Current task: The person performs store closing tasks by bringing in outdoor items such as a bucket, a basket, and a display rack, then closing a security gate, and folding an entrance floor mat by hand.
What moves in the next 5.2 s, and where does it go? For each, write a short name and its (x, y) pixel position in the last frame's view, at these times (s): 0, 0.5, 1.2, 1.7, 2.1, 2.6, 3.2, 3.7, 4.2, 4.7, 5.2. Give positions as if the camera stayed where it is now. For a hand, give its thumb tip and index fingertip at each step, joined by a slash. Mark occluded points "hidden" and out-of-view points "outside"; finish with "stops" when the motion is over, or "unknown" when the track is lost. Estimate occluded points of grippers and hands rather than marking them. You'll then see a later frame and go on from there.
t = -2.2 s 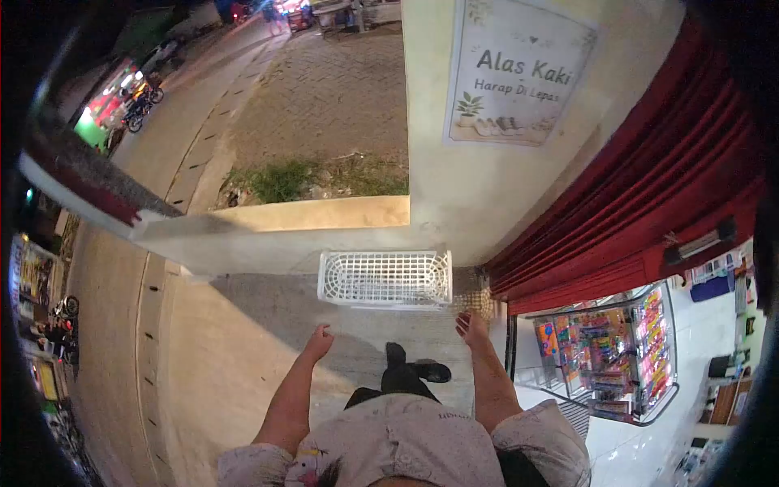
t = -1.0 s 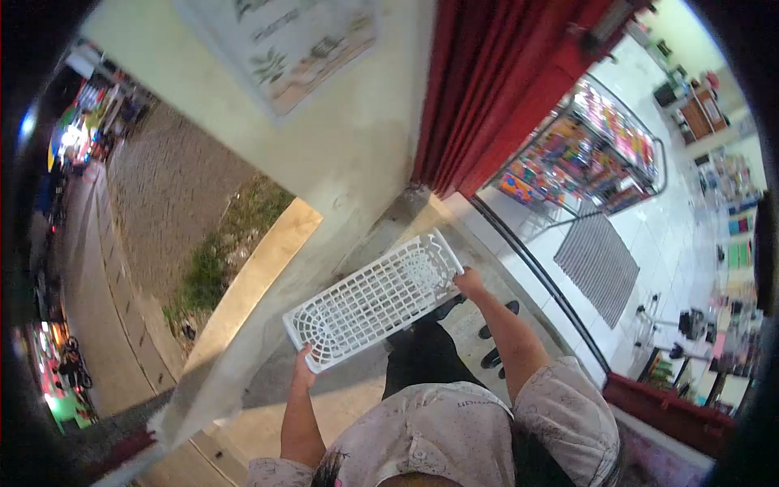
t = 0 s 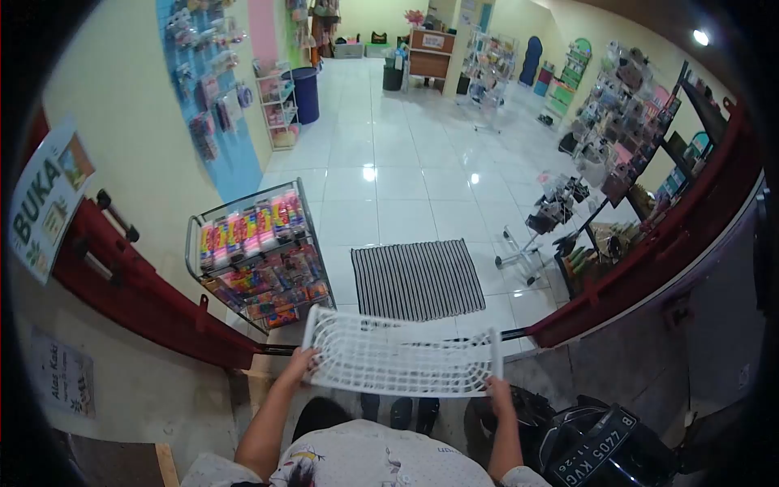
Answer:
white plastic lattice rack: (402, 354) (459, 240) (444, 137) (414, 89) (395, 63) (370, 50) (355, 40) (347, 35) (356, 29) stops
left hand: (317, 350)/(318, 351) (395, 233)/(392, 240) (395, 140)/(390, 149) (376, 96)/(372, 103) (364, 68)/(361, 75) (345, 56)/(343, 61) (335, 47)/(334, 50) (329, 39)/(327, 42) (340, 34)/(339, 36) (342, 30)/(342, 32) (347, 28)/(346, 30)
right hand: (489, 378)/(487, 380) (529, 290)/(528, 295) (503, 173)/(502, 178) (457, 110)/(458, 114) (431, 77)/(432, 81) (398, 58)/(398, 61) (381, 46)/(382, 47) (367, 41)/(367, 42) (375, 31)/(375, 33) stops

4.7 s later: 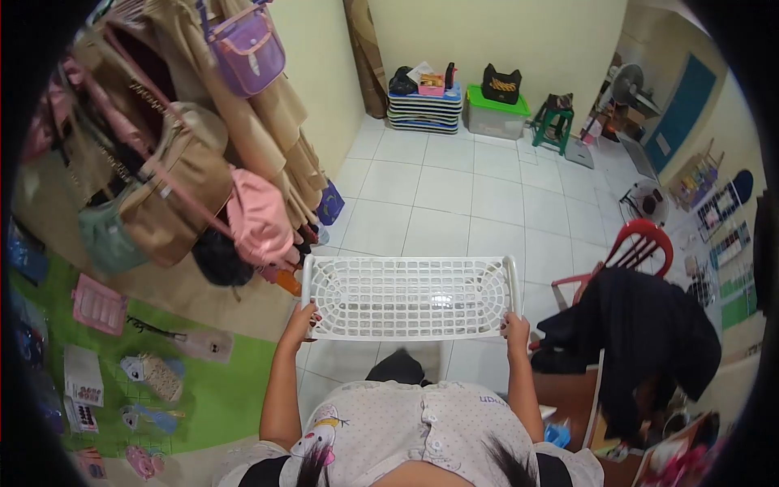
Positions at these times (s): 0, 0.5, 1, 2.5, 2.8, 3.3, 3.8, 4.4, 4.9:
white plastic lattice rack: (411, 298) (443, 146) (415, 90) (350, 101) (348, 103) (347, 104) (343, 90) hidden hidden
left hand: (314, 307)/(316, 305) (379, 159)/(378, 165) (372, 111)/(370, 119) (344, 124)/(343, 130) (342, 127)/(341, 132) (342, 128)/(339, 136) (358, 116)/(357, 118) (385, 146)/(370, 163) (434, 246)/(420, 263)
right hand: (508, 314)/(508, 317) (525, 172)/(525, 177) (470, 94)/(472, 98) (368, 93)/(368, 95) (367, 94)/(367, 96) (365, 93)/(366, 92) (345, 88)/(342, 91) (343, 131)/(344, 139) (344, 237)/(348, 244)

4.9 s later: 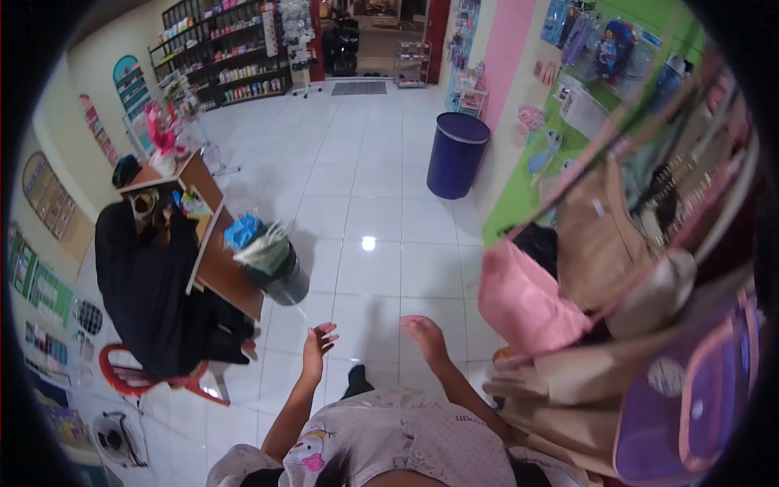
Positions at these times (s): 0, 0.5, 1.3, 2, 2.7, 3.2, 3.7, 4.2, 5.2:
left hand: (309, 328)/(329, 324) (339, 170)/(352, 177) (309, 90)/(313, 94) (325, 57)/(326, 58) (354, 38)/(356, 38) (342, 42)/(342, 42) (383, 23)/(384, 24) (414, 33)/(416, 33) (427, 38)/(426, 40)
right hand: (414, 326)/(408, 323) (413, 198)/(410, 199) (380, 83)/(378, 84) (375, 56)/(373, 57) (398, 44)/(398, 45) (381, 35)/(380, 36) (393, 33)/(391, 34) (400, 39)/(398, 41) (409, 38)/(407, 37)

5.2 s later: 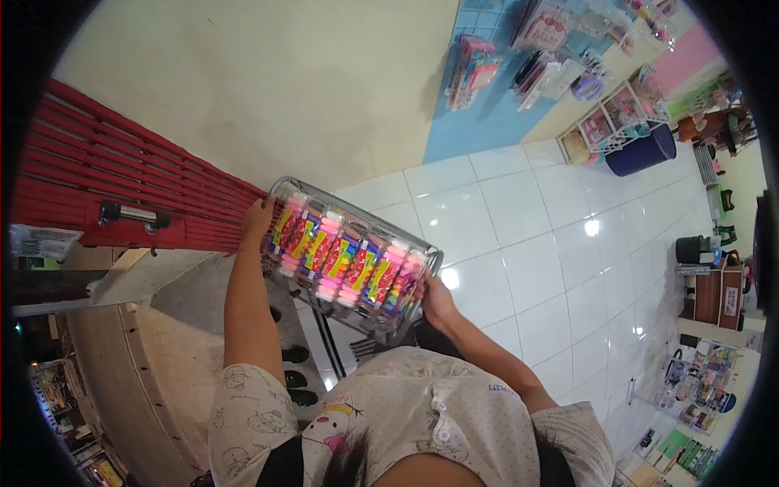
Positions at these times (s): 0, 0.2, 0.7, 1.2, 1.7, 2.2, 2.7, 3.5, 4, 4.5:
metal display rack with colorful goods: (349, 258) (353, 252) (353, 244) (359, 244) (361, 226) stops
red folding security gate: (134, 183) (134, 183) (134, 183) (134, 183) (134, 183) (134, 183) (126, 298) (140, 313) (155, 349) (187, 400)
BUKA/TUTUP hanging sign: (43, 242) (43, 242) (43, 242) (43, 242) (43, 242) (43, 242) (43, 242) (43, 242) (43, 242) (89, 399)
left hand: (273, 195)/(264, 204) (263, 211)/(259, 223) (250, 266)/(260, 279) (244, 258)/(252, 271) (240, 283)/(230, 281) (138, 367)/(109, 371) (138, 358)/(98, 347) (150, 384)/(115, 368) (158, 418)/(136, 407) unknown
right hand: (429, 268)/(423, 282) (439, 234)/(437, 250) (417, 180)/(422, 198) (421, 182)/(427, 199) (417, 184)/(435, 176) (156, 364)/(131, 333) (132, 359)/(108, 323) (143, 398)/(121, 366) (172, 443)/(154, 424) (199, 473)/(185, 460)

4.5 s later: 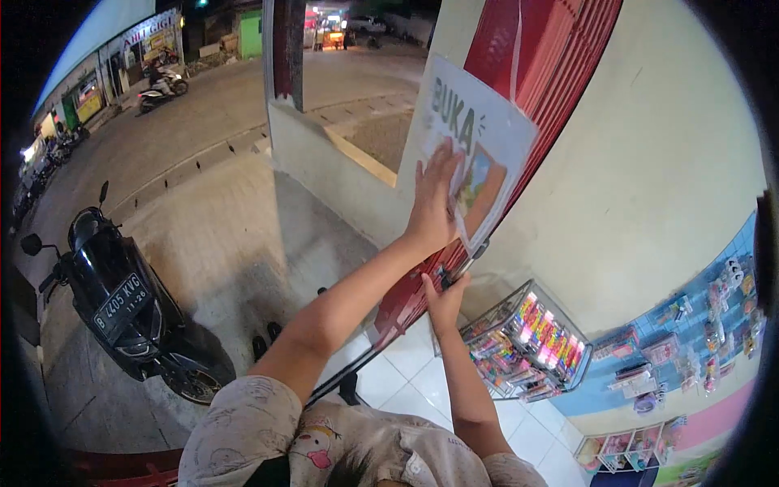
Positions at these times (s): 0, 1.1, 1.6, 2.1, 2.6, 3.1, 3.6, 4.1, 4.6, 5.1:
red folding security gate: (448, 262) (496, 170) (462, 227) (421, 268) (376, 309) (325, 359) (306, 372) (317, 367) (397, 190) (397, 190)
BUKA/TUTUP hanging sign: (472, 152) (404, 128) (320, 319) stops
left hand: (468, 199)/(458, 154) (424, 175)/(411, 173) (411, 214)/(405, 218) (391, 257)/(383, 234) (332, 287)/(329, 268) (275, 331)/(270, 316) (250, 349)/(243, 328) (247, 348)/(243, 327) (256, 442)/(250, 428) outside
right hand: (426, 277)/(460, 265) (421, 282)/(449, 273) (461, 253)/(463, 247) (437, 277)/(435, 277) (359, 337)/(366, 337) (281, 396)/(291, 391) (254, 414)/(264, 410) (261, 422)/(274, 414) outside/(365, 483) outside

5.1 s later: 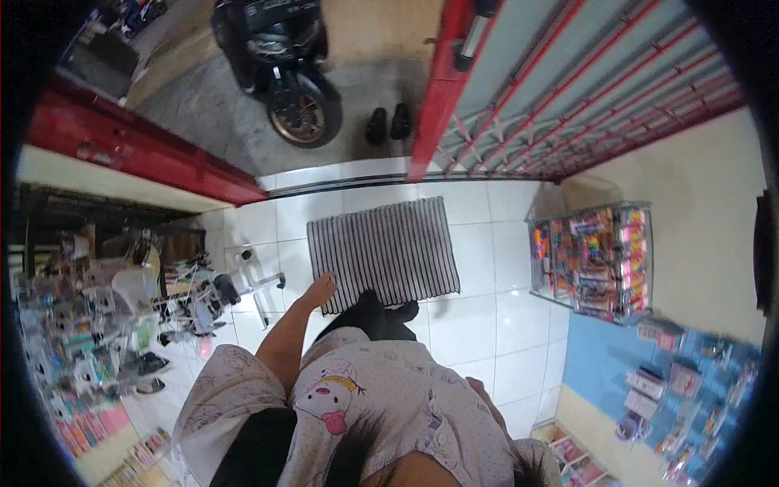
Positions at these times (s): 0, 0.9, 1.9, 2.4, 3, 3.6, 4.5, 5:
striped floor mat: (382, 256) (381, 253) (386, 226) (393, 297) (393, 317) (392, 345) (421, 355) (452, 431)
left hand: (336, 288)/(336, 274) (337, 305)/(319, 318) (227, 202)/(231, 207) (228, 239)/(228, 240) (234, 262)/(238, 266) (271, 322)/(272, 326) (411, 329)/(402, 313) (475, 481)/(492, 459)
right hand: (464, 375)/(462, 379) (451, 286)/(463, 291) (571, 208)/(565, 217) (558, 242)/(554, 247) (556, 273)/(550, 274) (530, 340)/(527, 341) (509, 374)/(508, 365) (504, 468)/(527, 462)

